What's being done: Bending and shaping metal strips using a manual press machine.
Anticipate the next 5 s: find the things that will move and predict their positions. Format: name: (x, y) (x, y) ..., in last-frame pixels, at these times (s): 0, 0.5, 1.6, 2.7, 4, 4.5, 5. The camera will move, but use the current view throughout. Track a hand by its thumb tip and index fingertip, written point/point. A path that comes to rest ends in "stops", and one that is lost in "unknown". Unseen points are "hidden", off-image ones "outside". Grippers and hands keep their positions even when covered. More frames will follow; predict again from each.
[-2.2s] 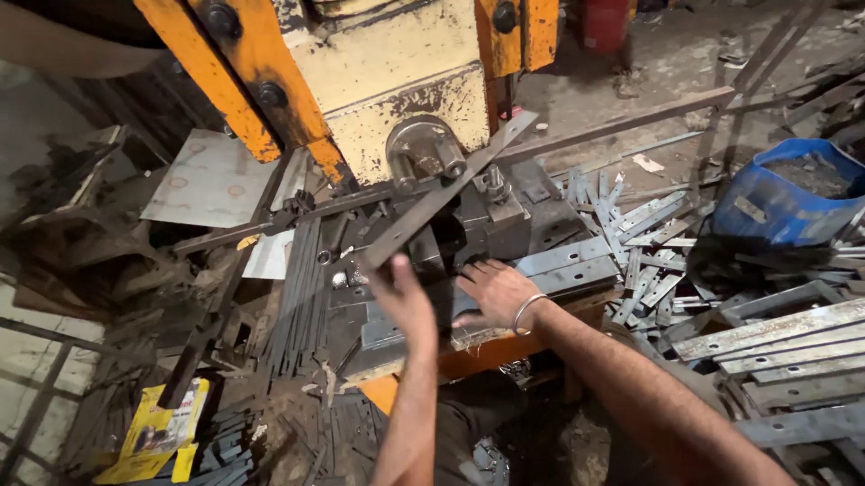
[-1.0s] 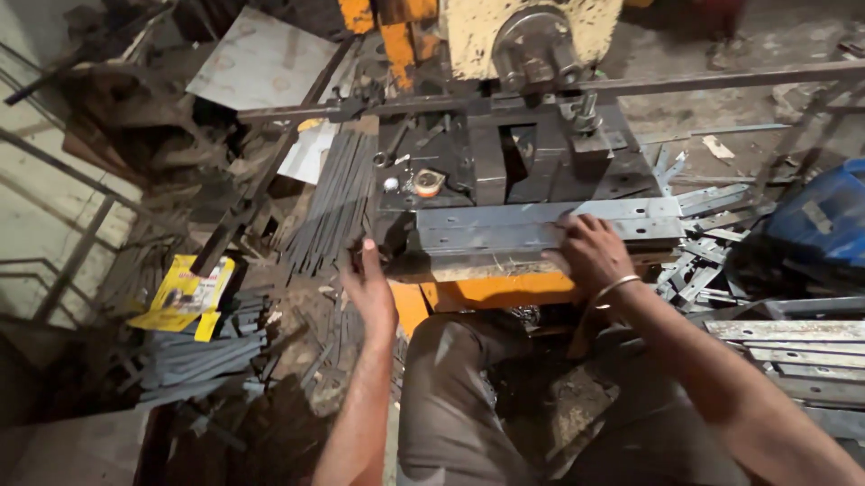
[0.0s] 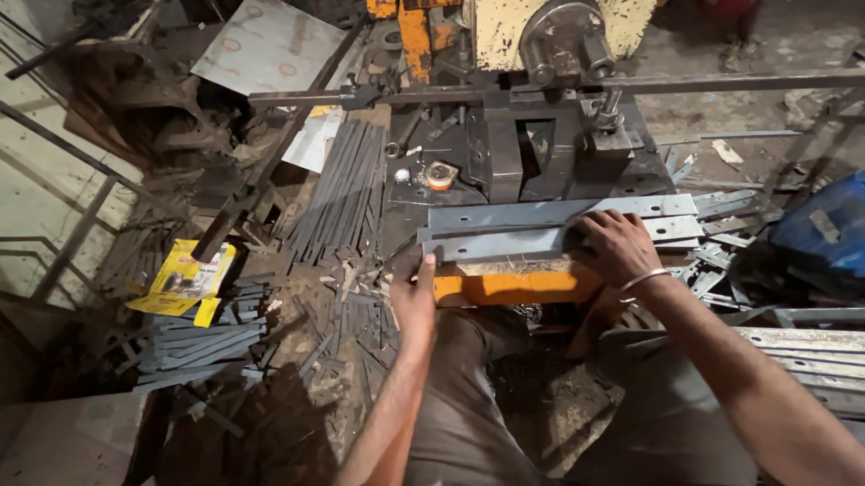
flat steel strip with holes: (560, 240) (542, 213) (519, 117) (540, 112) (520, 103) stops
left hand: (432, 261)/(430, 250) (448, 221)/(466, 224) (443, 113)/(459, 126) (450, 109)/(467, 119) (431, 109)/(445, 118) (426, 112)/(443, 123) (423, 114)/(439, 125)
right hand: (570, 256)/(578, 222) (536, 234)/(540, 192) (613, 129)/(632, 101) (626, 124)/(658, 101) (615, 108)/(633, 86) (610, 109)/(628, 87) (608, 106)/(630, 84)

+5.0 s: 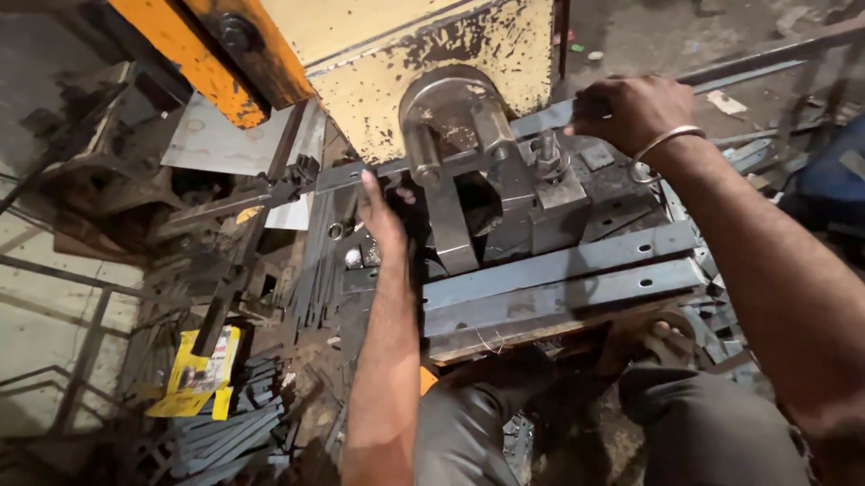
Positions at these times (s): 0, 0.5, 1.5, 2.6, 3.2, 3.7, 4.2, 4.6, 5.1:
flat steel strip with holes: (462, 144) (461, 148) (480, 139) (482, 176) (544, 122) (546, 123) hidden hidden hidden
flat steel strip with holes: (561, 265) (561, 265) (561, 265) (561, 265) (561, 265) (561, 265) (561, 265) (561, 265) (545, 281)
left hand: (366, 173)/(389, 177) (369, 169)/(390, 174) (367, 176)/(396, 175) (405, 261)/(366, 250) (532, 214)/(448, 187) (568, 179)/(503, 141) (426, 301)/(404, 272) (400, 330)/(408, 311) (470, 318)/(485, 310)
right hand: (567, 133)/(589, 102) (573, 135)/(587, 110) (491, 325)/(488, 270) (498, 323)/(501, 272) (498, 319)/(501, 268) (502, 312)/(504, 264) (499, 305)/(503, 253) (511, 274)/(509, 232) (519, 283)/(542, 271)

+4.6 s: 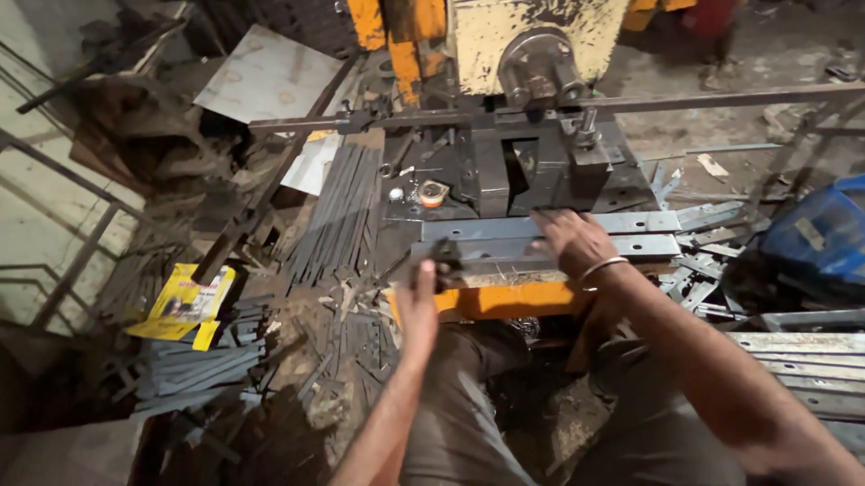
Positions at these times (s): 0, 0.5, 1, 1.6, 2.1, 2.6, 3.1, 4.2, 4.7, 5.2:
flat steel strip with holes: (547, 225) (563, 247) (534, 238) (481, 114) (481, 102) (503, 102) (505, 102) (479, 89) stops
left hand: (428, 266)/(435, 255) (487, 275)/(500, 274) (459, 214)/(480, 228) (418, 121)/(431, 122) (422, 108)/(435, 114) (433, 104)/(444, 109) (432, 103)/(445, 111) (408, 107)/(420, 113) (410, 106)/(422, 112) (418, 105)/(428, 114)
right hand: (530, 245)/(535, 210) (534, 258)/(556, 252) (521, 256)/(526, 207) (579, 129)/(597, 98) (579, 121)/(590, 93) (596, 119)/(617, 98) (602, 117)/(624, 98) (565, 106)/(583, 83) (567, 104)/(580, 84) (575, 111)/(584, 93)

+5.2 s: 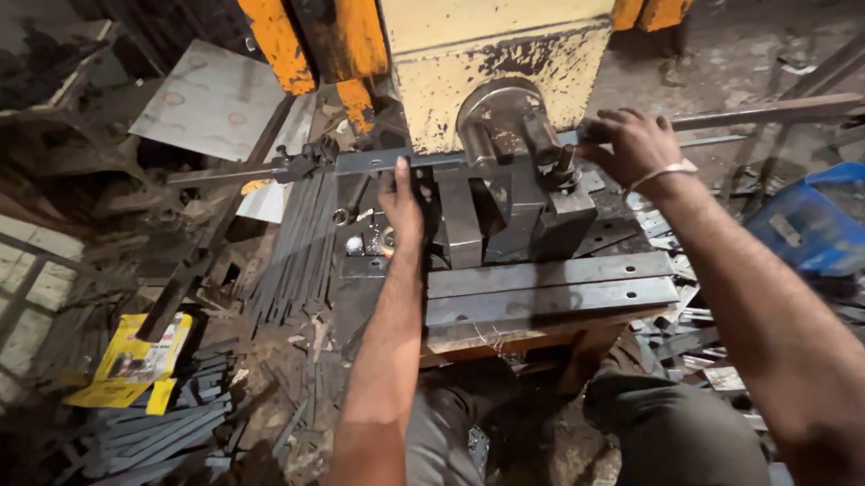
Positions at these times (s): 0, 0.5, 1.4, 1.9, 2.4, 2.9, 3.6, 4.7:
flat steel strip with holes: (473, 153) (481, 149) (495, 164) (534, 152) (563, 141) hidden hidden hidden
flat steel strip with holes: (549, 274) (549, 274) (549, 274) (549, 274) (549, 274) (549, 274) (524, 291) (436, 221)
left hand: (400, 161)/(411, 167) (399, 162)/(412, 173) (374, 197)/(344, 200) (499, 224)/(433, 205) (536, 200)/(487, 170) (374, 298)/(363, 278) (463, 327)/(473, 318) (368, 203)/(386, 199)
right hand: (576, 156)/(582, 133) (494, 325)/(498, 279) (493, 322)/(503, 272) (492, 314)/(506, 275) (500, 319)/(509, 276) (490, 311)/(497, 267) (502, 292)/(506, 268) (552, 226)/(559, 196)

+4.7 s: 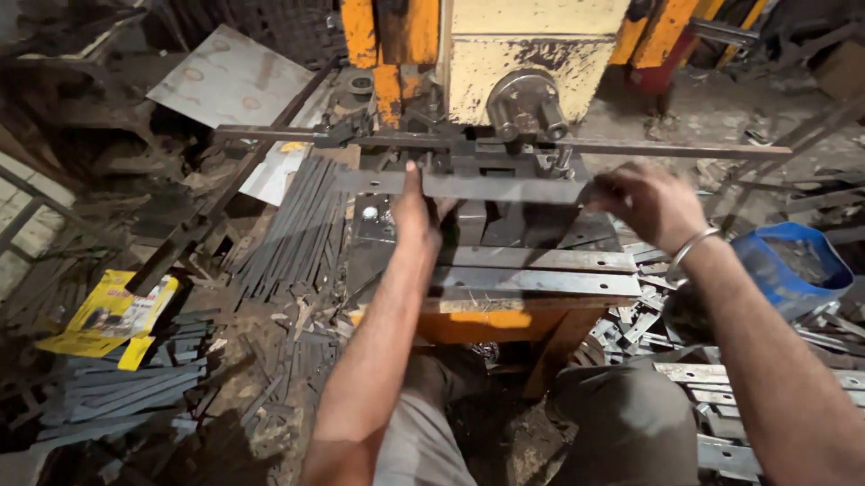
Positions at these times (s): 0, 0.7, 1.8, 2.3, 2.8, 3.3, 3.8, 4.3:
flat steel strip with holes: (480, 189) (486, 126) (503, 111) (493, 107) (494, 105) (490, 105) (484, 103) (498, 104)
left hand: (411, 165)/(425, 165) (428, 121)/(441, 125) (421, 111)/(439, 126) (410, 113)/(429, 123) (401, 116)/(420, 128) (409, 113)/(429, 124) (410, 108)/(425, 118) (412, 109)/(428, 116)
right hand: (593, 208)/(600, 181) (594, 141)/(601, 124) (605, 130)/(624, 117) (593, 123)/(603, 106) (587, 119)/(594, 106) (598, 118)/(605, 101) (587, 115)/(592, 98) (484, 241)/(498, 220)

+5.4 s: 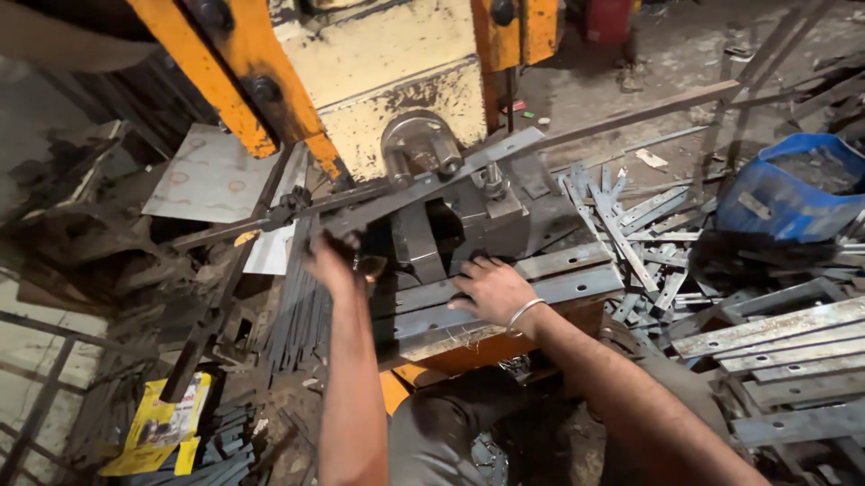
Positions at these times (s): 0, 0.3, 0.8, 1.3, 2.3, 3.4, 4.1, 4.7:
flat steel strip with holes: (435, 184) (437, 185) (485, 148) hidden hidden hidden hidden hidden
flat steel strip with holes: (500, 304) (500, 304) (500, 304) (500, 304) (458, 289) (390, 172) (397, 168) (398, 163)
left hand: (321, 233)/(312, 230) (373, 264)/(339, 267) (476, 210)/(438, 175) (366, 291)/(362, 283) (385, 304)/(401, 301) (329, 183)/(340, 185) (318, 181)/(342, 187) (315, 177)/(340, 183)
right hand: (451, 309)/(458, 285) (449, 309)/(456, 282) (463, 305)/(468, 288) (450, 302)/(466, 284) (469, 301)/(466, 269) (483, 170)/(491, 147) (494, 168)/(514, 143) (497, 164)/(513, 141)

